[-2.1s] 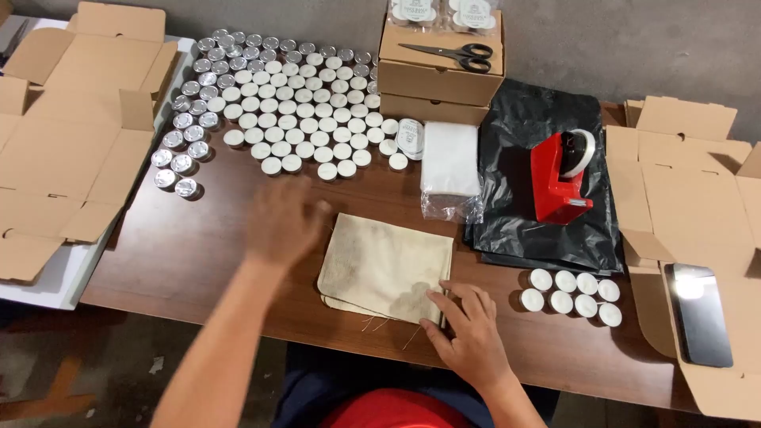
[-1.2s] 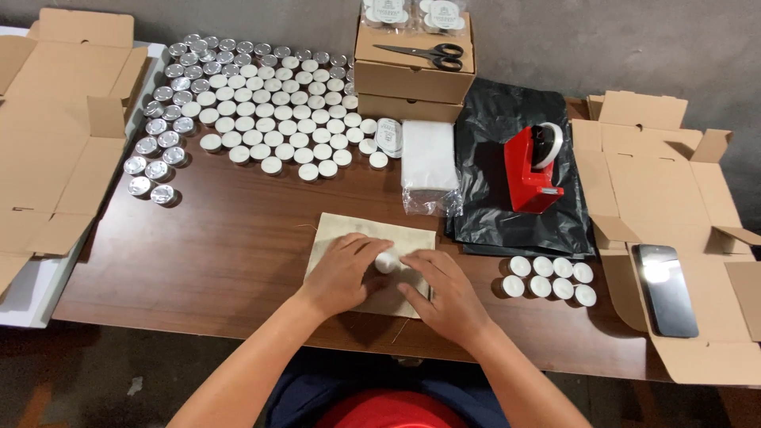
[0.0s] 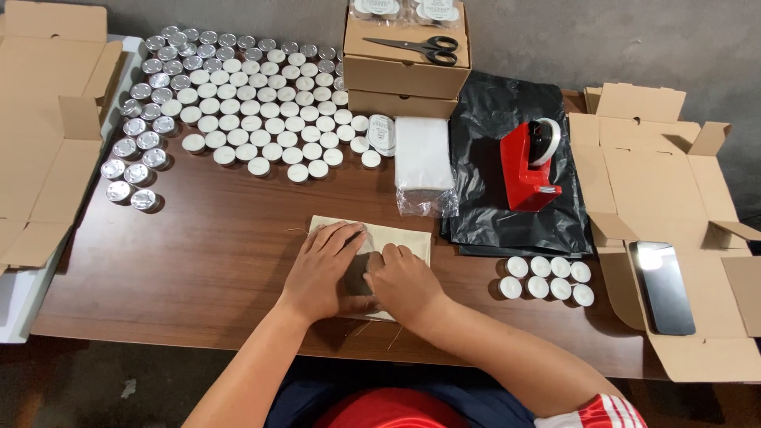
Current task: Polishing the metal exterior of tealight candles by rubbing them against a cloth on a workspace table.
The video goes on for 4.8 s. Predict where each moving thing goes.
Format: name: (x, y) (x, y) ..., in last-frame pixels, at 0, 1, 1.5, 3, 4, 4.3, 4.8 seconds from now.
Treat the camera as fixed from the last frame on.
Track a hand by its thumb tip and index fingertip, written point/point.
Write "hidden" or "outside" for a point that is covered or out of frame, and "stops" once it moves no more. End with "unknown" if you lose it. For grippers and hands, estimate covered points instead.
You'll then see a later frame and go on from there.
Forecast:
white tealight candle in metal cup: hidden hidden (372, 273) (376, 254) (375, 268) (373, 255) (372, 254)
right hand: (372, 274)/(384, 272) (371, 270)/(382, 269) (372, 276)/(379, 263) (374, 257)/(371, 244) (368, 278)/(372, 257) (367, 265)/(369, 244) (372, 259)/(368, 250)

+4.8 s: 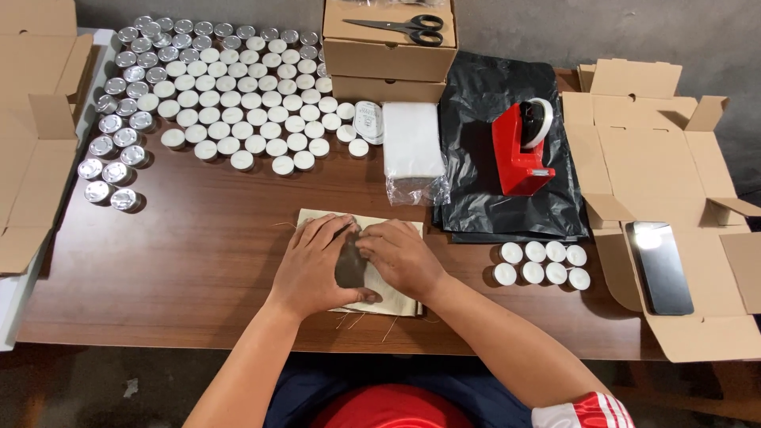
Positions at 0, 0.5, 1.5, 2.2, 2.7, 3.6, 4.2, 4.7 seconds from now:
white tealight candle in metal cup: (360, 247) (359, 256) (360, 257) (361, 269) (363, 249) (359, 259) stops
right hand: (361, 252)/(357, 243) (356, 264)/(350, 241) (355, 270)/(354, 248) (356, 283)/(357, 261) (357, 258)/(358, 239) (353, 267)/(348, 245) (350, 273)/(348, 254) (352, 272)/(352, 248)

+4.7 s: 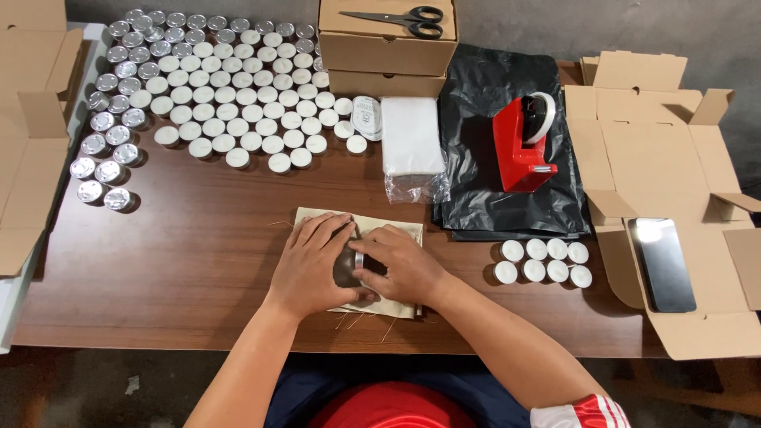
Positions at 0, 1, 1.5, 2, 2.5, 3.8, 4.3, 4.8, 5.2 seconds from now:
white tealight candle in metal cup: (359, 260) (359, 257) (357, 261) (353, 260) (364, 261) (420, 270) (583, 314) (582, 301) (585, 304)
left hand: (365, 296)/(352, 228) (372, 297)/(352, 227) (369, 299)/(352, 227) (368, 297)/(352, 227) (372, 301)/(352, 225) (376, 304)/(354, 226) (376, 304)/(353, 228) (372, 299)/(349, 227) (261, 182)/(239, 153)
right hand: (351, 271)/(351, 247) (353, 265)/(355, 249) (349, 271)/(354, 248) (352, 272)/(351, 249) (358, 270)/(355, 252) (410, 277)/(406, 259) (574, 320)/(582, 314) (569, 299)/(583, 303) (483, 303)/(491, 289)

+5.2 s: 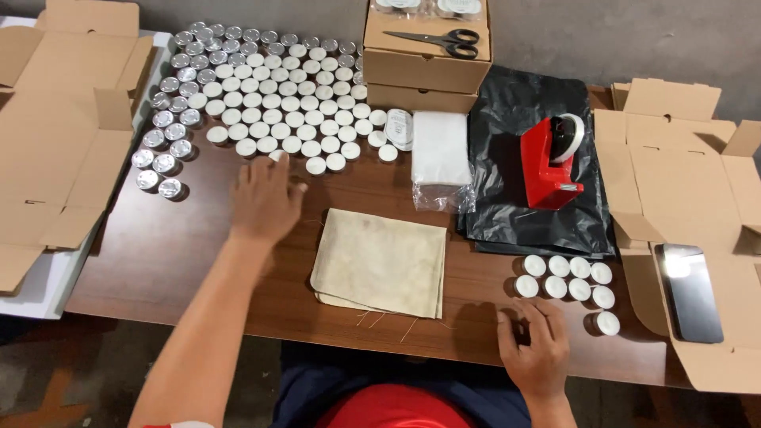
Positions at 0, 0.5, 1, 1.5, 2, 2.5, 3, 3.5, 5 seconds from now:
white tealight candle in metal cup: (277, 157) (298, 184) (392, 255) (386, 257) (389, 252) (383, 272) (389, 252) (391, 248) (381, 267)
left hand: (301, 182)/(283, 154) (306, 189)/(300, 182) (396, 294)/(383, 226) (396, 302)/(380, 227) (398, 304)/(381, 227) (386, 293)/(382, 229) (399, 304)/(385, 229) (400, 305)/(383, 228) (385, 294)/(383, 230)
right hand: (505, 314)/(514, 300) (501, 314)/(512, 302) (395, 267)/(395, 240) (387, 269)/(398, 257) (387, 261)/(394, 244) (380, 285)/(384, 265) (384, 262)/(384, 243) (380, 255)/(382, 238) (377, 281)/(378, 257)

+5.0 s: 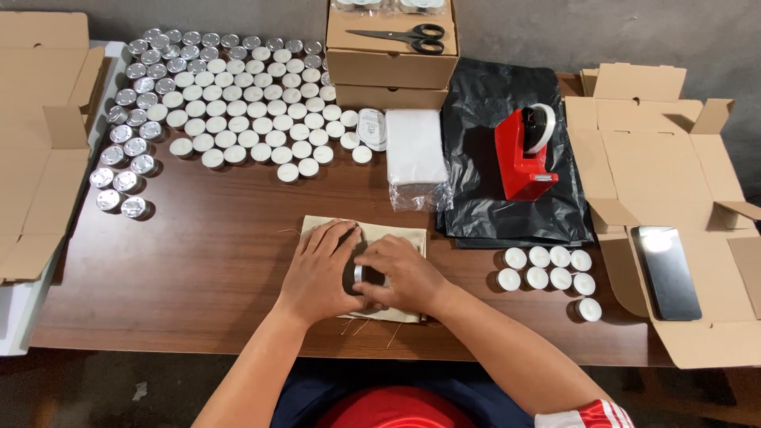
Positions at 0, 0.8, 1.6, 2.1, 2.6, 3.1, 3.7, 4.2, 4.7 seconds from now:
white tealight candle in metal cup: (358, 273) (360, 257) (358, 257) (360, 253) (362, 257) (360, 278) (359, 276) (359, 278) (362, 262)
left hand: (366, 299)/(358, 234) (378, 307)/(357, 233) (384, 310)/(357, 232) (380, 308)/(358, 233) (379, 308)/(359, 233) (365, 298)/(354, 230) (363, 307)/(344, 222) (372, 311)/(345, 223) (379, 315)/(345, 226)
right hand: (355, 287)/(355, 262) (355, 267)/(356, 245) (351, 270)/(354, 247) (355, 254)/(356, 248) (358, 267)/(355, 245) (357, 289)/(355, 269) (353, 286)/(353, 267) (355, 291)/(356, 268) (353, 273)/(354, 253)

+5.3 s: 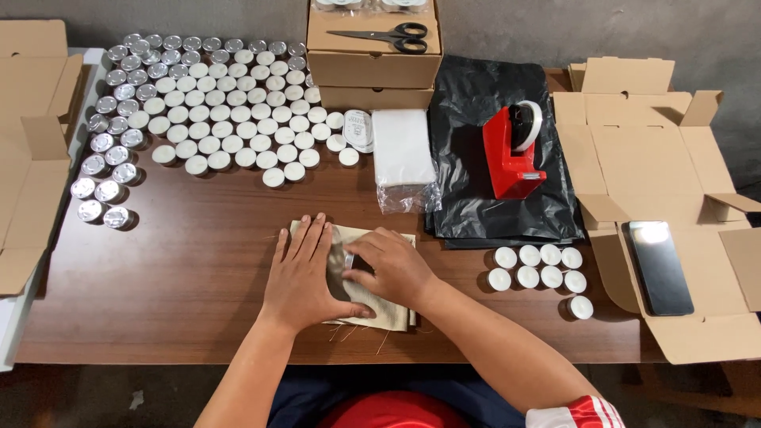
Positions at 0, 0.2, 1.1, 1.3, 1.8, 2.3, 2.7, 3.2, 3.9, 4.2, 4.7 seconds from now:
white tealight candle in metal cup: (348, 260) (348, 282) (350, 261) (350, 281) (352, 282) (349, 272) (351, 275) (348, 267) (356, 278) (352, 260) (354, 259)
left hand: (373, 319)/(331, 228) (358, 307)/(331, 226) (372, 320)/(332, 228) (362, 310)/(332, 227) (363, 310)/(332, 226) (367, 317)/(332, 228) (367, 317)/(332, 228) (369, 317)/(332, 229) stops
right hand: (341, 275)/(347, 250) (343, 297)/(344, 272) (340, 273)/(347, 251) (344, 291)/(347, 272) (346, 292)/(346, 273) (343, 282)/(345, 264) (341, 286)/(347, 265) (341, 279)/(345, 256) (348, 290)/(347, 272) (348, 266)/(347, 251) (347, 263)/(348, 250)

